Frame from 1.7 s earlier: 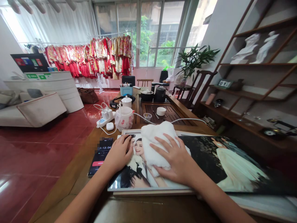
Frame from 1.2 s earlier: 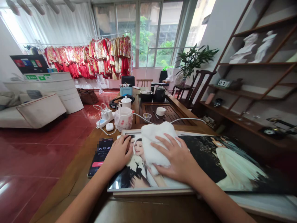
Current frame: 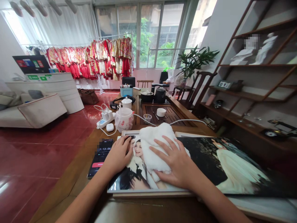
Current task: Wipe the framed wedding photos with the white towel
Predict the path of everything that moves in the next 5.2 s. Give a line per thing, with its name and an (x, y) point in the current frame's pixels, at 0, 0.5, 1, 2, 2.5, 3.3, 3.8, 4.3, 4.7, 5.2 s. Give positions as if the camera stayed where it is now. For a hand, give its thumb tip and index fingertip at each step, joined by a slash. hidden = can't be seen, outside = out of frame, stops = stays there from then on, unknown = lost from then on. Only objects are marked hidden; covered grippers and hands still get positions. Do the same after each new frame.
white towel: (160, 150) (157, 154) (157, 154) (154, 156) (164, 148) (161, 151) (160, 153) (153, 157) (162, 150) (161, 152)
right hand: (157, 171)/(150, 149) (157, 174)/(149, 151) (155, 176)/(146, 153) (154, 182)/(144, 156) (156, 166)/(153, 146) (156, 170)/(150, 149) (157, 171)/(151, 150) (155, 184)/(146, 158) (157, 170)/(151, 149) (158, 169)/(152, 149)

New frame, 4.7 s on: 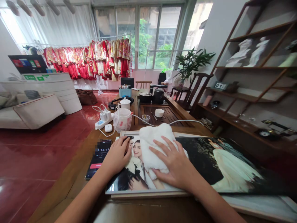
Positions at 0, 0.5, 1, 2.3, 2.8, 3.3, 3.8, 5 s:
white towel: (160, 151) (159, 152) (152, 156) (158, 153) (158, 152) (153, 156) (159, 151) (153, 155)
right hand: (155, 170)/(149, 150) (156, 169)/(150, 150) (153, 182)/(144, 157) (155, 173)/(148, 152) (157, 170)/(150, 150) (155, 181)/(145, 157) (159, 171)/(149, 151) (155, 178)/(146, 155)

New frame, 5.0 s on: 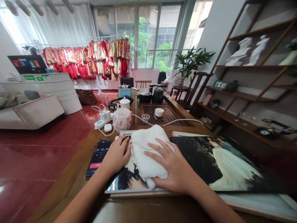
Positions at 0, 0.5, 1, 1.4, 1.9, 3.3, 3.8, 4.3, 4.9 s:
white towel: (152, 154) (156, 153) (162, 147) (151, 157) (159, 150) (162, 148) (152, 155) (151, 156) (162, 148)
right hand: (154, 177)/(145, 155) (155, 173)/(146, 152) (159, 163)/(152, 145) (155, 181)/(143, 158) (157, 169)/(149, 150) (157, 164)/(152, 146) (156, 177)/(145, 155) (157, 180)/(144, 159) (158, 164)/(151, 147)

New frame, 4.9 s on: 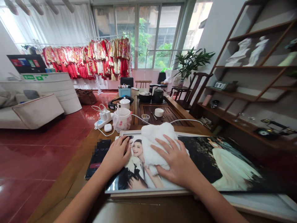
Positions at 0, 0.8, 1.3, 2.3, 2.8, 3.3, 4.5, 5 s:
white towel: (161, 148) (156, 152) (156, 152) (153, 155) (163, 147) (150, 157) (158, 150) (153, 157)
right hand: (158, 164)/(151, 147) (159, 169)/(149, 151) (158, 171)/(148, 152) (156, 178)/(145, 156) (158, 163)/(153, 146) (158, 181)/(146, 159) (156, 171)/(149, 151) (157, 193)/(143, 159)

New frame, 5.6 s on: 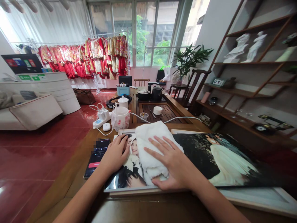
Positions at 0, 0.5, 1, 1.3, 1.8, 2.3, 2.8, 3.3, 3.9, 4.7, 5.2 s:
white towel: (157, 151) (153, 153) (156, 152) (159, 147) (153, 151) (150, 154) (160, 146) (152, 152) (152, 152) (150, 153) (155, 151)
right hand: (157, 180)/(144, 150) (153, 188)/(138, 164) (151, 178)/(141, 157) (152, 166)/(142, 155) (150, 171)/(140, 162) (149, 176)/(139, 169) (154, 161)/(146, 155) (152, 170)/(144, 164) (150, 174)/(142, 167) (149, 174)/(140, 168) (150, 171)/(142, 164)

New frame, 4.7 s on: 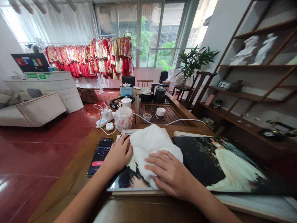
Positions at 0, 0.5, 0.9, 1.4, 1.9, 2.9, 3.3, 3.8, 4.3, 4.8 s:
white towel: (154, 155) (159, 153) (164, 149) (158, 153) (154, 157) (166, 149) (153, 157) (163, 149) (166, 149) (155, 153)
right hand: (153, 175)/(144, 169) (154, 172)/(146, 166) (157, 164)/(149, 158) (154, 170)/(147, 163) (152, 179)/(144, 173) (157, 162)/(151, 156) (151, 180)/(142, 175) (155, 168)/(147, 161) (156, 163)/(149, 156) (153, 177)/(143, 168)

